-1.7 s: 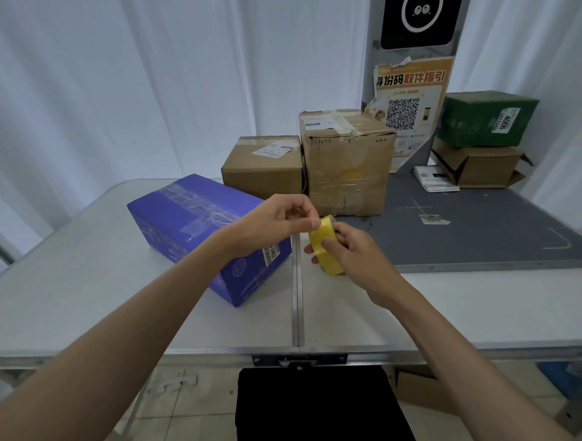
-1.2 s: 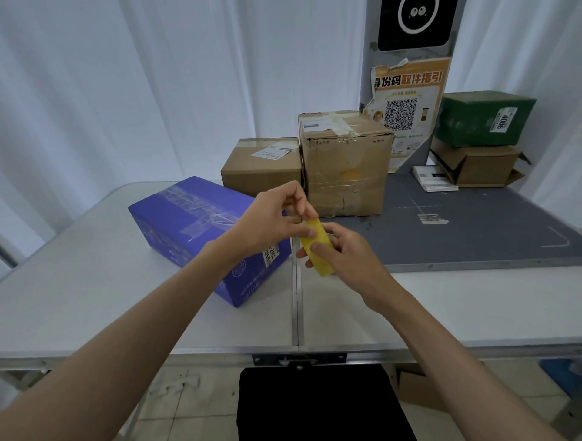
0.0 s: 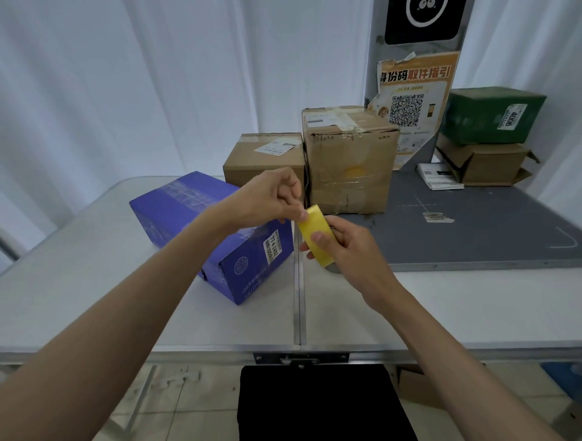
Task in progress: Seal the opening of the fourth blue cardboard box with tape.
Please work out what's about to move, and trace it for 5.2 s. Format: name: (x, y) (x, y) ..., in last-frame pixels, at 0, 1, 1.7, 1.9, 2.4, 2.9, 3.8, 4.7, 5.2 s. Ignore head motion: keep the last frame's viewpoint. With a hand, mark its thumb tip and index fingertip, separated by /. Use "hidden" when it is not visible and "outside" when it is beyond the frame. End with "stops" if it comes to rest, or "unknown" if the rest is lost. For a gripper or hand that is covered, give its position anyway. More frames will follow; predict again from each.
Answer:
yellow tape roll: (318, 235) (321, 222) (329, 224) (334, 217) (336, 217) (335, 217) (335, 223) (329, 229) (326, 232)
left hand: (303, 215)/(295, 198) (311, 202)/(297, 198) (329, 211)/(323, 197) (327, 199)/(319, 200) (324, 196)/(323, 205) (318, 197)/(317, 204) (315, 198)/(324, 196) (309, 209)/(308, 210) (305, 219)/(303, 216)
right hand: (315, 230)/(307, 220) (319, 226)/(315, 214) (324, 233)/(324, 214) (320, 231)/(328, 199) (317, 239)/(324, 203) (319, 238)/(327, 202) (322, 240)/(328, 210) (315, 247)/(320, 227) (314, 248)/(317, 228)

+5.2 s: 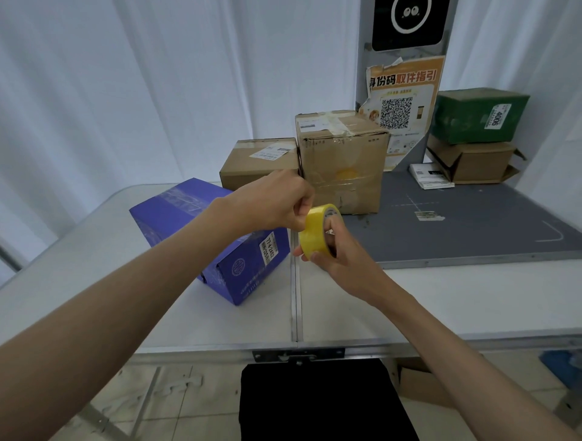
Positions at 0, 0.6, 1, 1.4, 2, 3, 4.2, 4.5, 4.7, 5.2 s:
left hand: (299, 221)/(297, 217) (311, 207)/(316, 206) (306, 209)/(306, 209) (299, 211)/(292, 213) (315, 230)/(305, 213) (320, 219)/(318, 215) (317, 207)/(313, 215) (311, 210)/(307, 216) (308, 211)/(306, 214) (308, 209)/(303, 216)
right hand: (308, 248)/(311, 229) (314, 244)/(314, 221) (311, 245)/(311, 223) (308, 244)/(306, 227) (312, 233)/(312, 221) (316, 225)/(319, 217) (312, 231)/(314, 226) (309, 231)/(310, 227) (310, 233)/(310, 231) (311, 232)/(314, 231)

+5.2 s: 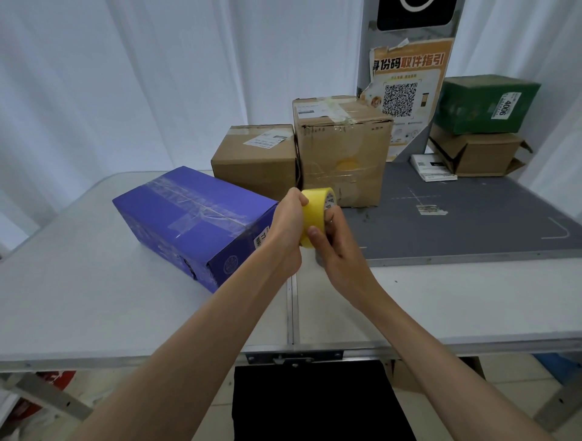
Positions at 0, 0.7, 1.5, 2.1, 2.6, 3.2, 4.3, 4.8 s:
left hand: (307, 203)/(301, 210) (308, 207)/(305, 209) (307, 199)/(304, 205) (302, 201)/(306, 207) (307, 214)/(307, 210) (309, 188)/(305, 181) (303, 208)/(298, 204) (297, 207)/(291, 202)
right hand: (310, 228)/(312, 227) (312, 226)/(312, 220) (311, 227)/(314, 225) (309, 230)/(312, 227) (312, 228)/(318, 230) (323, 224)/(327, 224) (316, 224)/(321, 223) (307, 223)/(311, 222)

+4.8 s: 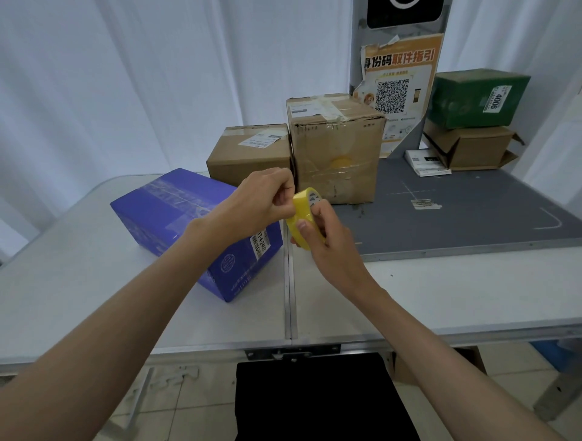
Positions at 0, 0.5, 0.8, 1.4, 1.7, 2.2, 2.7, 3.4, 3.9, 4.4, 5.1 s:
yellow tape roll: (306, 218) (309, 218) (311, 218) (306, 224) (312, 226) (296, 222) (291, 225) (249, 182) (240, 189) (275, 184) (255, 263)
blue cardboard box: (197, 230) (197, 230) (197, 230) (197, 230) (197, 230) (197, 230) (197, 230) (197, 230) (185, 234) (220, 229) (208, 238)
left hand: (291, 204)/(285, 200) (298, 198)/(294, 199) (294, 198)/(291, 202) (300, 196)/(292, 192) (291, 182)/(284, 176) (273, 185)/(254, 162) (254, 191)/(236, 173) (174, 170)/(151, 165) (178, 188)/(158, 185) (215, 180)/(195, 178) (245, 179)/(233, 176)
right hand: (301, 219)/(305, 219) (304, 218)/(309, 218) (304, 219)/(310, 219) (302, 233)/(300, 227) (307, 214)/(304, 222) (296, 219)/(296, 224) (278, 211)/(296, 217) (235, 205)/(184, 152) (189, 256)/(209, 223) (258, 218)/(256, 208) (231, 246)/(218, 230)

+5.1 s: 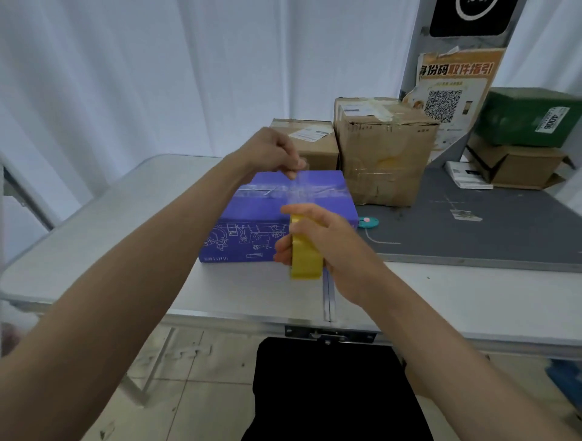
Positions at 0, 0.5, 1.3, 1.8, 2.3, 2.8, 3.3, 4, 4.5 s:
yellow tape roll: (306, 246) (302, 253) (302, 234) (308, 203) (310, 234) (310, 233) (308, 159) (320, 193) (319, 161)
blue cardboard box: (277, 216) (277, 216) (277, 216) (277, 218) (274, 216) (278, 215) (266, 191) (271, 186) (282, 246)
left hand: (303, 168)/(294, 163) (298, 179)/(290, 176) (295, 182)/(296, 181) (288, 186)/(284, 196) (284, 223)/(300, 184) (288, 221)/(297, 186) (282, 166)/(286, 175) (286, 155)/(287, 166) (271, 155)/(281, 162)
right hand: (292, 226)/(281, 210) (289, 234)/(290, 220) (299, 208)/(293, 196) (308, 164)/(301, 166) (306, 212)/(307, 194) (301, 228)/(301, 223) (308, 134)/(296, 143) (317, 172)/(312, 188) (321, 123)/(322, 151)

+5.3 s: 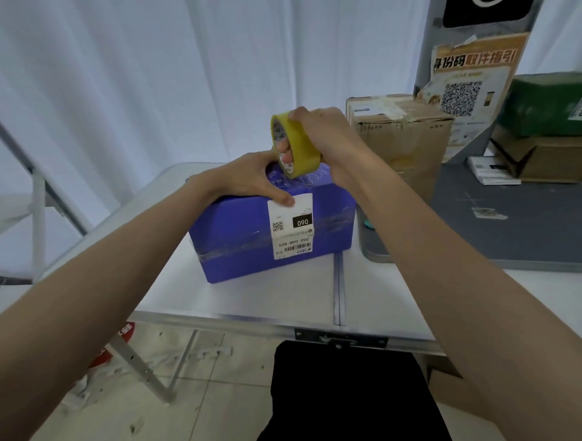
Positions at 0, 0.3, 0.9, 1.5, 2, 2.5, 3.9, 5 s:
yellow tape roll: (295, 145) (301, 158) (317, 237) (312, 230) (298, 172) (287, 171) (318, 253) (321, 257)
blue cardboard box: (272, 221) (272, 218) (273, 215) (273, 213) (260, 216) (270, 235) (273, 237) (268, 239)
left hand: (297, 200)/(299, 169) (296, 195)/(300, 180) (298, 195)/(306, 162) (313, 190)/(307, 157) (280, 168)/(275, 174) (277, 183)/(276, 186) (292, 185)/(286, 200) (301, 207)/(308, 194)
right hand: (295, 117)/(290, 131) (297, 124)/(292, 141) (313, 202)/(315, 216) (308, 201)/(305, 215) (300, 172)/(291, 185) (281, 168)/(277, 177) (309, 223)/(305, 241) (305, 227)/(309, 241)

